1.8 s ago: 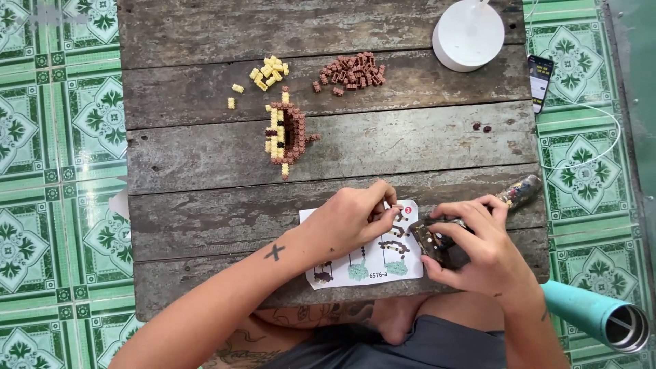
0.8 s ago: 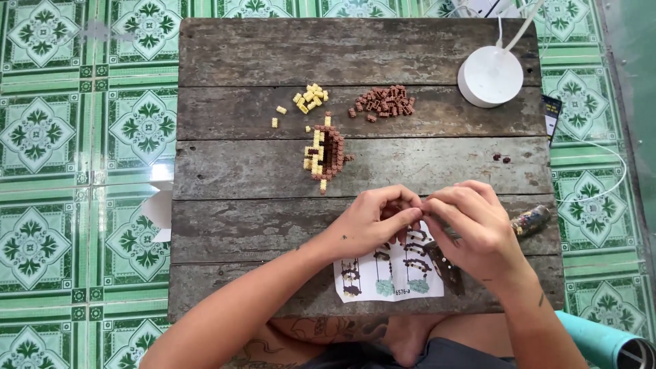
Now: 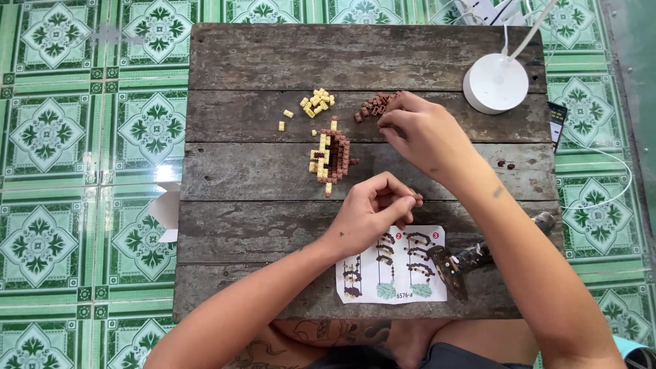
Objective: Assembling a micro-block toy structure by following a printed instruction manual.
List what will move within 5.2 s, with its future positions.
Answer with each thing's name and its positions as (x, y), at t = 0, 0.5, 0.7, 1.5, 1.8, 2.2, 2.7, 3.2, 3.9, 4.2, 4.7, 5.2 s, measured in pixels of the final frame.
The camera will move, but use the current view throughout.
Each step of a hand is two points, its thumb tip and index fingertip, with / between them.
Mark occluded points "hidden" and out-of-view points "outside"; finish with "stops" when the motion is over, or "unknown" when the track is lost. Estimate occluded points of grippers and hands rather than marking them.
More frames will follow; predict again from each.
small brown block assembly: (417, 200) (410, 189) (412, 188) (414, 193) (416, 195) (417, 196) (417, 198) (417, 199) (422, 203) (422, 204) (423, 196) (423, 198)
left hand: (411, 199)/(414, 199) (405, 188)/(413, 194) (403, 188)/(411, 194) (405, 192)/(410, 197) (406, 192)/(411, 198) (407, 194)/(413, 199) (410, 196)/(414, 201) (409, 201)/(417, 200) (419, 205)/(422, 195) (420, 207)/(424, 197) (415, 199)/(421, 188) (416, 199)/(422, 188)
right hand: (386, 132)/(384, 126) (412, 180)/(414, 185) (417, 186)/(422, 192) (418, 191)/(422, 200) (417, 193)/(425, 202) (419, 195)/(426, 203) (418, 195)/(428, 205) (418, 196)/(431, 205) (421, 200)/(436, 209) (423, 200)/(437, 209) (418, 192)/(429, 194) (420, 191)/(427, 198)

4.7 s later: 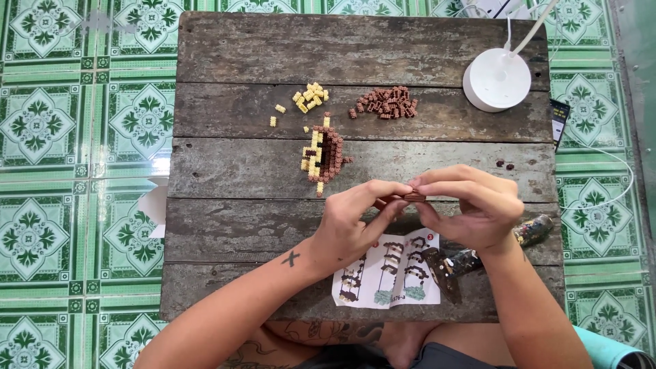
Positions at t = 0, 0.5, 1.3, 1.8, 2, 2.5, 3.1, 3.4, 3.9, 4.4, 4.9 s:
small brown block assembly: (413, 198) (412, 199) (411, 196) (410, 194) (410, 194) (410, 194) (407, 191) (407, 191) (413, 188) (411, 169) (377, 157)
left hand: (404, 200)/(411, 189) (405, 201)/(412, 190) (403, 201)/(404, 192) (404, 198)/(407, 190) (405, 198)/(408, 190) (405, 200)/(407, 190) (402, 197)/(405, 187) (403, 197)/(405, 185) (398, 192)/(401, 184) (328, 175)/(340, 145) (335, 195)/(340, 143)
right hand: (408, 193)/(419, 195) (410, 193)/(417, 199) (409, 194)/(414, 197) (408, 194)/(414, 196) (409, 194)/(414, 197) (408, 194)/(415, 193) (408, 189)/(412, 190) (408, 190)/(413, 192) (414, 196)/(415, 165) (409, 169)/(404, 163) (375, 167)/(372, 157)

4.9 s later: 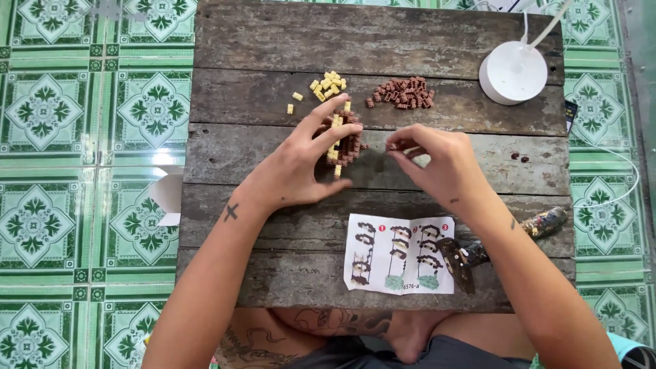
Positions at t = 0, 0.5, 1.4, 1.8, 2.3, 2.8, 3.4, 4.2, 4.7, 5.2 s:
small brown block assembly: (395, 147) (377, 144) (382, 150) (388, 165) (392, 160) (385, 167) (380, 166) (381, 165) (394, 164) (398, 168)
left hand: (352, 183)/(361, 130) (340, 163)/(359, 134) (329, 160)/(350, 126) (385, 189)/(387, 176) (363, 178)/(375, 166) (374, 182)/(376, 179) (368, 182)/(370, 185) (375, 181)/(376, 180) (382, 169)/(392, 164) (385, 170)/(396, 164)
right hand: (392, 156)/(390, 145) (378, 149)/(378, 141) (381, 153)/(372, 146) (393, 166)/(391, 163) (404, 163)/(396, 160) (393, 168)/(389, 162) (393, 168)/(385, 163) (391, 169)/(385, 164) (400, 165)/(395, 159) (403, 170)/(402, 159)

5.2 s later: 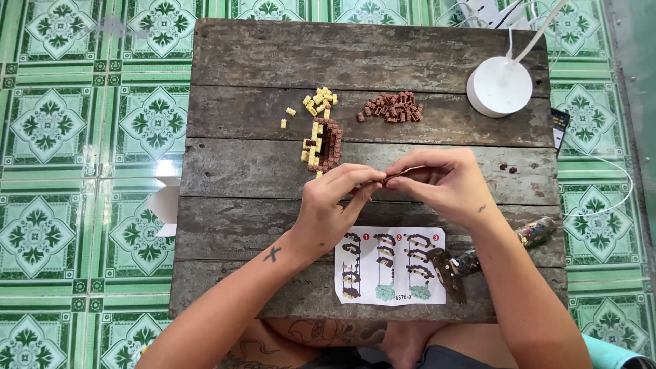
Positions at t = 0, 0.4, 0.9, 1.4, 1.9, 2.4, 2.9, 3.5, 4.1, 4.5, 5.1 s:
small brown block assembly: (387, 179) (389, 187) (391, 186) (391, 186) (393, 180) (389, 178) (379, 185) (375, 179) (375, 181) (377, 184) (350, 151)
left hand: (374, 182)/(384, 176) (375, 186)/(387, 184) (378, 185)/(388, 181) (380, 187)/(387, 183) (378, 187)/(388, 181) (373, 187)/(383, 177) (371, 189)/(375, 185) (367, 186)/(374, 178) (368, 189)/(373, 184) (313, 148)/(332, 132) (320, 145)/(335, 120)
right hand: (392, 181)/(392, 171) (394, 188)/(390, 181) (397, 190)/(392, 181) (396, 192)/(393, 181) (398, 187)/(394, 175) (398, 182)/(394, 177) (386, 186)/(384, 186) (382, 191)/(383, 188) (380, 192)/(376, 177) (380, 190)/(380, 185) (351, 156)/(346, 150)

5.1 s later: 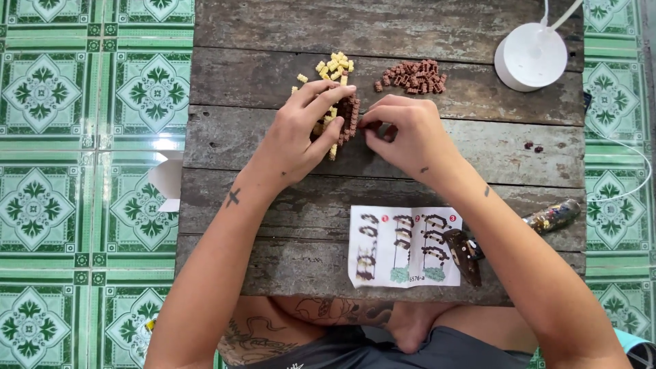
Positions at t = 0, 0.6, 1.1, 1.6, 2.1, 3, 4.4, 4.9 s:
paint-spattered hammer: (502, 236) (502, 236) (502, 236) (502, 236) (502, 236) (526, 243) (537, 231) (525, 237)
printed instruction sheet: (405, 246) (405, 246) (405, 246) (405, 246) (405, 246) (406, 248) (375, 227) (408, 225)
left hand: (338, 115)/(354, 87) (339, 117)/(353, 88) (341, 118)/(352, 86) (343, 119)/(353, 86) (342, 120)/(353, 88) (420, 289)/(428, 255) (366, 246)/(358, 237) (411, 265)/(391, 230)
right hand: (368, 129)/(363, 123) (366, 132)/(362, 125) (360, 133)/(366, 103) (352, 134)/(366, 105) (373, 145)/(381, 108) (484, 259)/(480, 238) (497, 233)/(499, 212) (485, 239)/(482, 223)

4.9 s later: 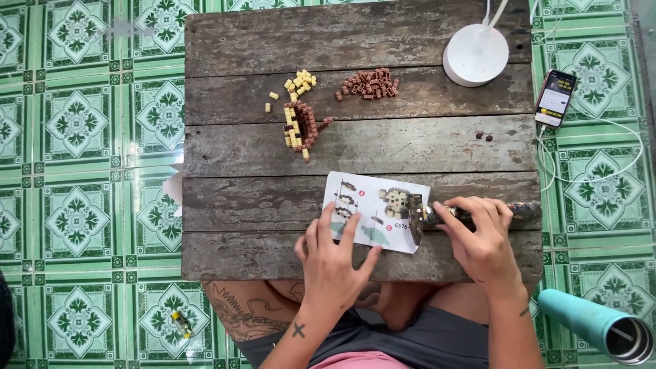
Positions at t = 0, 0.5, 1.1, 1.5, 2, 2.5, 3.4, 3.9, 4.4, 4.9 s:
paint-spattered hammer: (466, 214) (465, 212) (465, 210) (475, 203) stops
printed instruction sheet: (373, 211) (375, 209) (375, 209) (375, 209) (390, 213) (383, 202) stops
brown and yellow block model: (300, 126) (300, 126) (284, 139) (229, 135) (231, 127) stops
small brown block assembly: (325, 123) (325, 123) (304, 122) (244, 112) (244, 104) stops
left hand: (376, 246)/(357, 217) (305, 180)/(289, 128) (300, 158)/(277, 126) (256, 147)/(210, 112) (258, 155)/(196, 104) (301, 137)/(303, 106) (336, 167)/(340, 164) (346, 221)/(348, 220) stops
right hand: (443, 220)/(437, 205) (441, 219)/(436, 201) (440, 222)/(438, 203) (399, 236)/(404, 213) (392, 238)/(386, 209) (359, 239)/(351, 219) (484, 136)/(483, 135) (374, 223)/(372, 223) (353, 221)/(352, 226) (352, 219)/(351, 224)

